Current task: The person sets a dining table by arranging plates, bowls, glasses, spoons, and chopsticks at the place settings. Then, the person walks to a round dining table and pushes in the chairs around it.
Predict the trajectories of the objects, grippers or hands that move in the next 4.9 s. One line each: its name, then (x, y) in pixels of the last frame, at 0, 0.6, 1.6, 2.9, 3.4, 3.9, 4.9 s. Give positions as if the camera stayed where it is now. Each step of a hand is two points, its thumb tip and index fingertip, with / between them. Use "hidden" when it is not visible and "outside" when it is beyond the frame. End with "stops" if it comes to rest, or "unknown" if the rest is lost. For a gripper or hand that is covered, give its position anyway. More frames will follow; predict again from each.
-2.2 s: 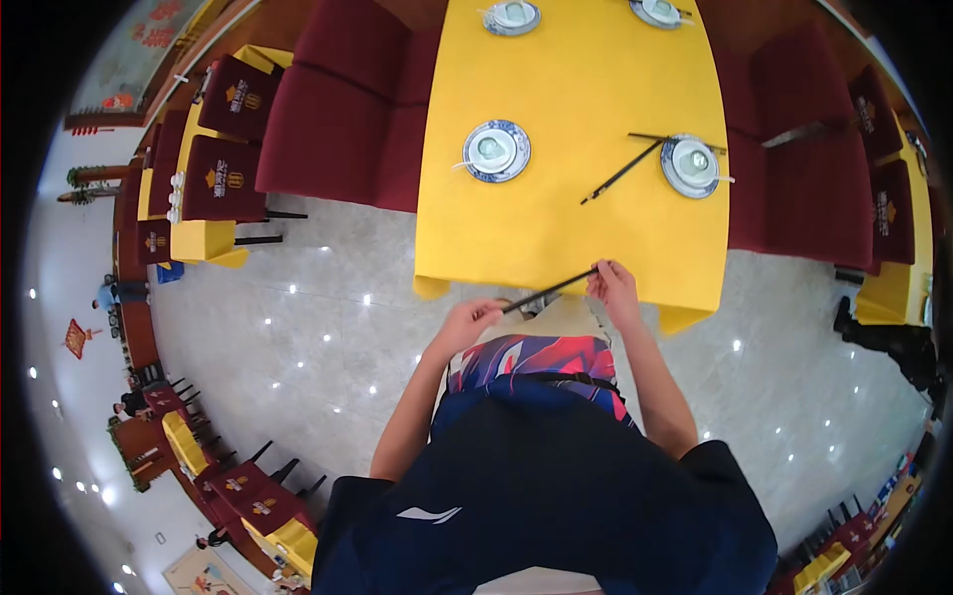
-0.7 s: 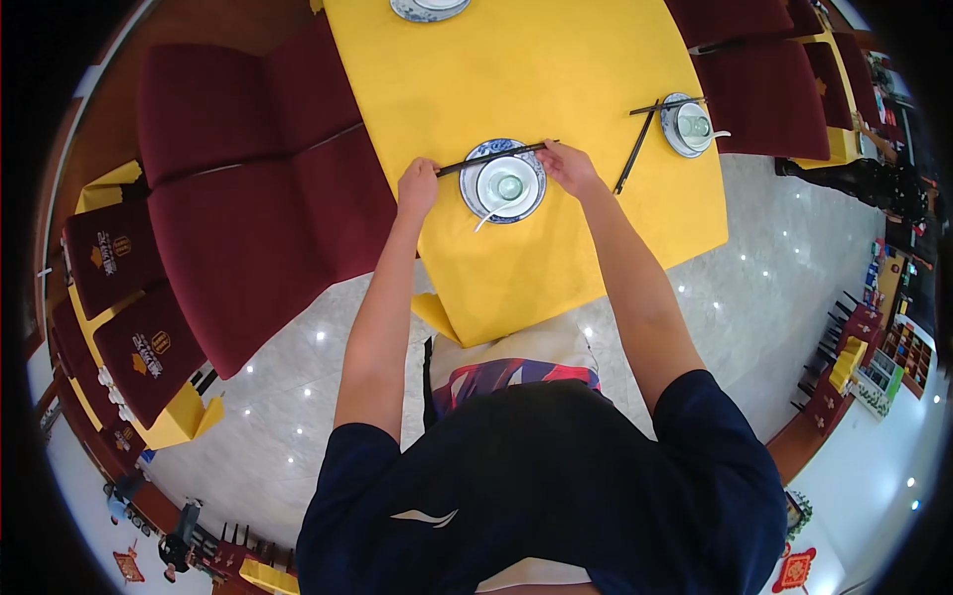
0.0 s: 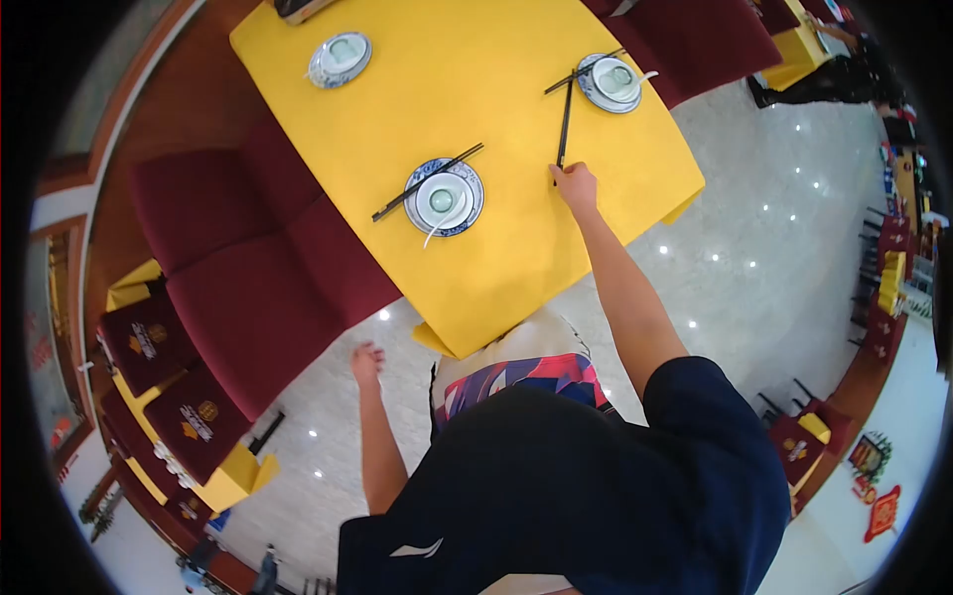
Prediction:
pair of black chopsticks: (566, 122) (558, 161) (343, 361) (434, 332) (374, 295) (301, 236) (315, 32)
left hand: (361, 343)/(371, 341) (395, 408)/(400, 405) (345, 382)/(356, 388) (406, 354)/(385, 378) (322, 308)/(343, 324) (254, 263)/(265, 269) (271, 56)/(281, 53)
right hand: (552, 166)/(569, 174) (537, 212)/(547, 223) (344, 429)/(358, 431) (476, 301)/(475, 289) (457, 259)/(456, 256) (353, 199)/(362, 198) outside

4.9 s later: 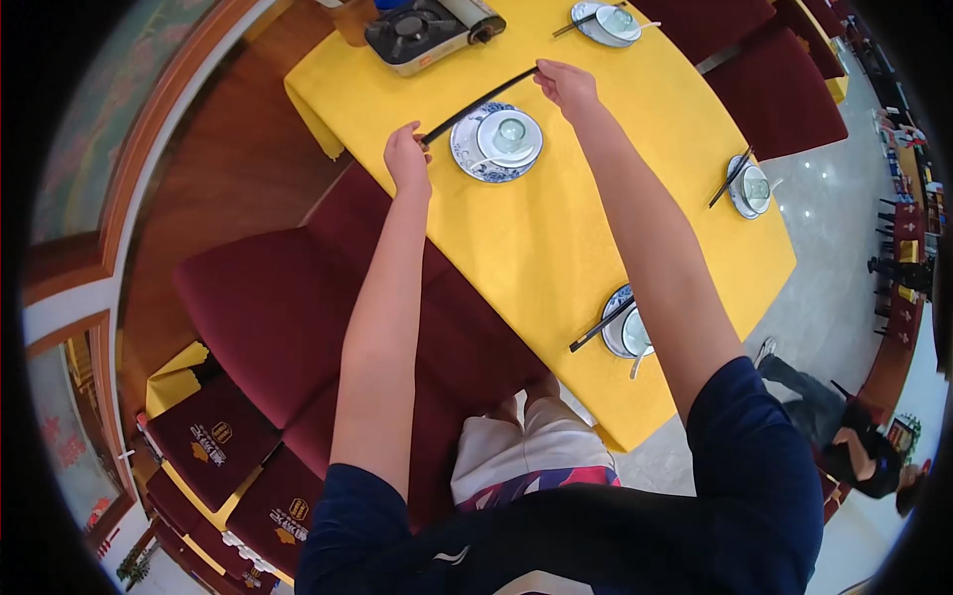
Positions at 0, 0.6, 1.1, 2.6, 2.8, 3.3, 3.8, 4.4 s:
pair of black chopsticks: (476, 103) (483, 121) stops
left hand: (411, 127)/(419, 122) (423, 141)/(427, 146) (381, 231)/(377, 232) (583, 472)/(576, 450) (608, 499)/(602, 484) (630, 475)/(632, 466) (693, 500)/(689, 493) (709, 525)/(704, 521)
right hand: (538, 62)/(537, 62) (531, 88)/(531, 88) (699, 214)/(689, 210) (564, 553)/(559, 544) (562, 552)/(558, 542) (606, 565)/(599, 558) (633, 569)/(618, 563) (650, 585)/(651, 579)

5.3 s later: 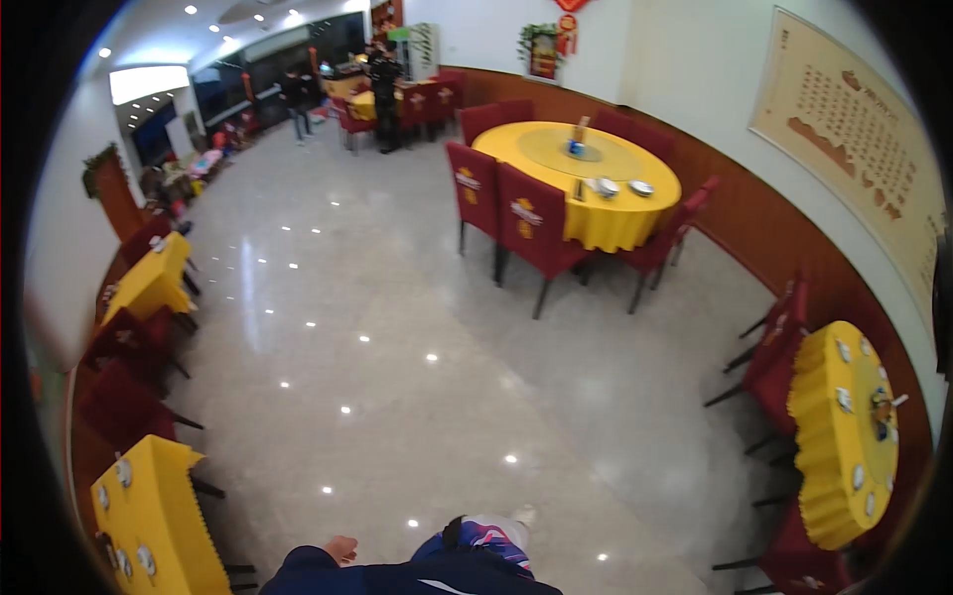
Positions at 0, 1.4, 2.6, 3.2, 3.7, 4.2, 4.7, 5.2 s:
left hand: (360, 544)/(360, 545) (550, 487)/(540, 492) (632, 264)/(631, 267) (601, 262)/(599, 269) (608, 298)/(604, 303) (658, 363)/(653, 367) (612, 335)/(611, 340) (590, 311)/(591, 315)
right hand: (592, 580)/(595, 577) (705, 444)/(704, 451) (697, 336)/(695, 341) (689, 282)/(689, 285) (634, 243)/(638, 245) (603, 250)/(596, 256) (666, 249)/(665, 253) (647, 261)/(646, 265)

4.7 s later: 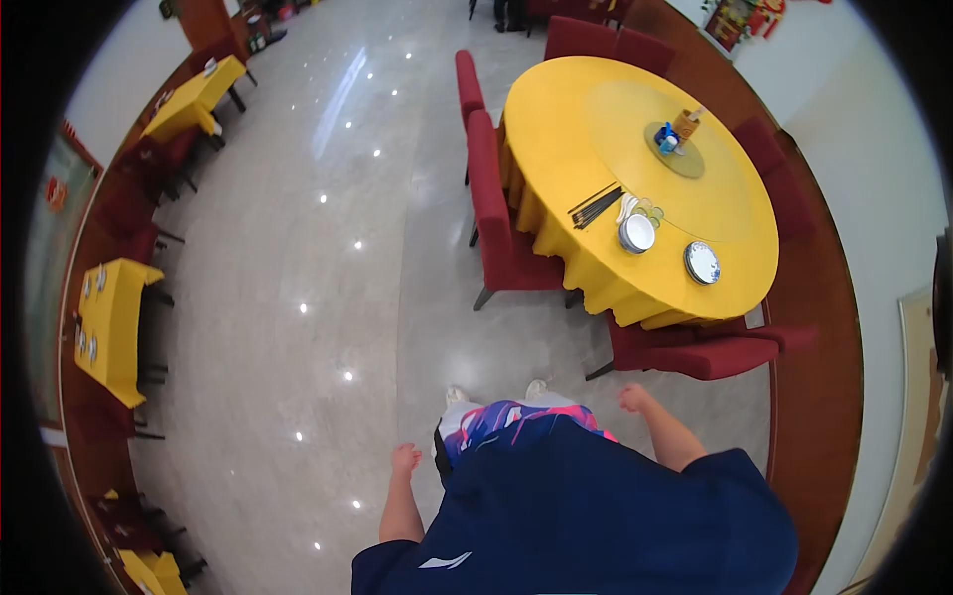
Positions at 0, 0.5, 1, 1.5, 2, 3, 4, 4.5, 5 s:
red covered dining chair: (502, 223) (502, 223) (502, 223) (502, 223) (502, 223) (502, 223) (489, 197) (489, 197) (497, 208)
left hand: (413, 442)/(415, 442) (403, 402)/(408, 404) (396, 459)/(401, 459) (402, 453)/(404, 451) (375, 379)/(379, 382) (364, 435)/(378, 427) (388, 256)/(388, 241) (468, 145)/(497, 137) (473, 147)/(495, 139)
right hand: (620, 397)/(615, 397) (563, 396)/(560, 396) (547, 382)/(547, 384) (511, 282)/(521, 272) (468, 195)/(498, 172) (468, 196)/(493, 175) (474, 191)/(505, 172) stops

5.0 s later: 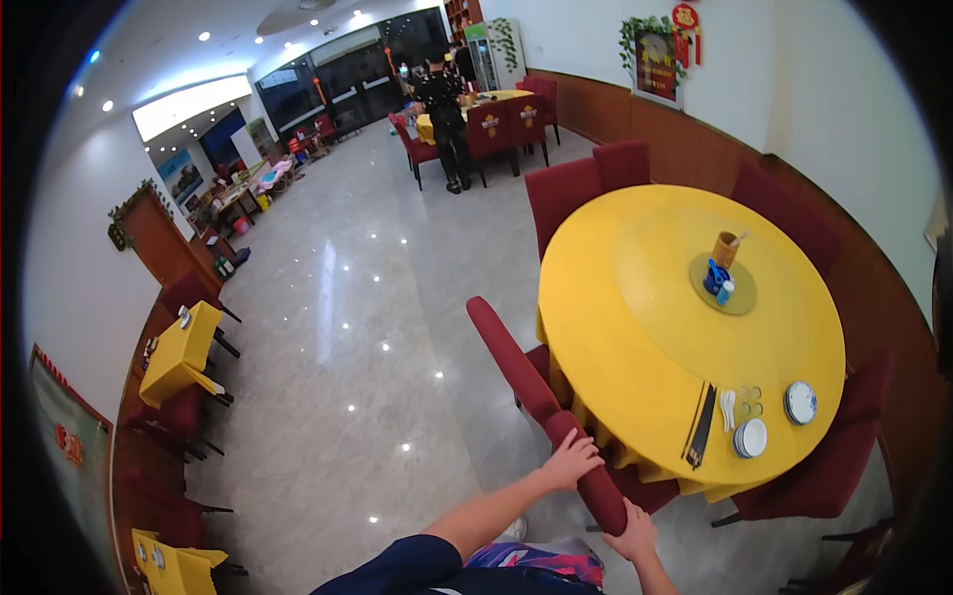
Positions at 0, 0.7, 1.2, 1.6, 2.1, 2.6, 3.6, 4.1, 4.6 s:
red covered dining chair: (599, 476) (601, 481) (602, 486) (597, 482) (596, 489) (590, 501) (563, 517) stops
left hand: (578, 477)/(601, 459) (570, 476)/(598, 463) (572, 484)/(597, 463) (580, 483)/(592, 466) (580, 486)/(588, 475) (569, 496)/(576, 489) (517, 496)/(517, 486) (513, 476)/(511, 473) (510, 473)/(506, 471)
right hand: (605, 537)/(628, 499) (600, 538)/(625, 500) (602, 539)/(628, 503) (601, 539)/(628, 512) (603, 554)/(632, 535) (593, 565)/(622, 554) (544, 584)/(576, 573) (544, 579)/(569, 559) (552, 567)/(577, 555)

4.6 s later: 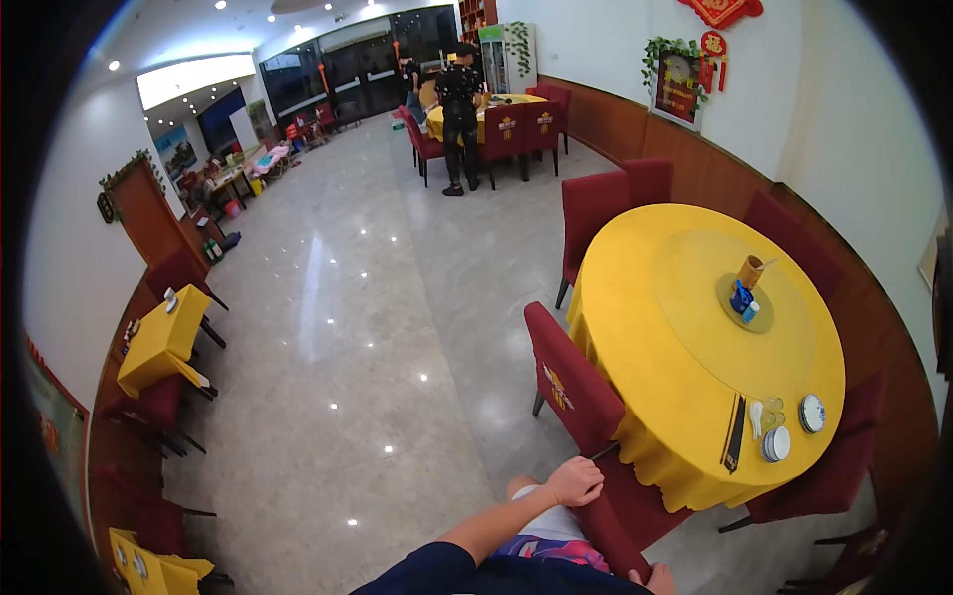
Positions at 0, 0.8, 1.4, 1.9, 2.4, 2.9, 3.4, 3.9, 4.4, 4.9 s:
red covered dining chair: (619, 524) (601, 489) stops
red covered dining chair: (570, 381) (570, 368) (567, 372) (524, 369) (498, 366) (498, 337) (547, 290) stops
left hand: (600, 486)/(595, 485) (548, 357)/(566, 343) (529, 319)/(541, 311) (488, 320)/(500, 317) (464, 325)/(480, 316) (464, 326)/(486, 319) (470, 277)/(473, 281) (406, 282)/(405, 284) (448, 232)/(449, 238) (476, 213)/(477, 218)
right hand: (635, 574)/(654, 559) (593, 414)/(620, 388) (593, 415)/(607, 399) (537, 427)/(554, 411) (506, 444)/(532, 431) (496, 415)/(526, 422) (508, 324)/(514, 330) (504, 250)/(513, 252) (552, 175)/(569, 178) (568, 181)/(590, 181)

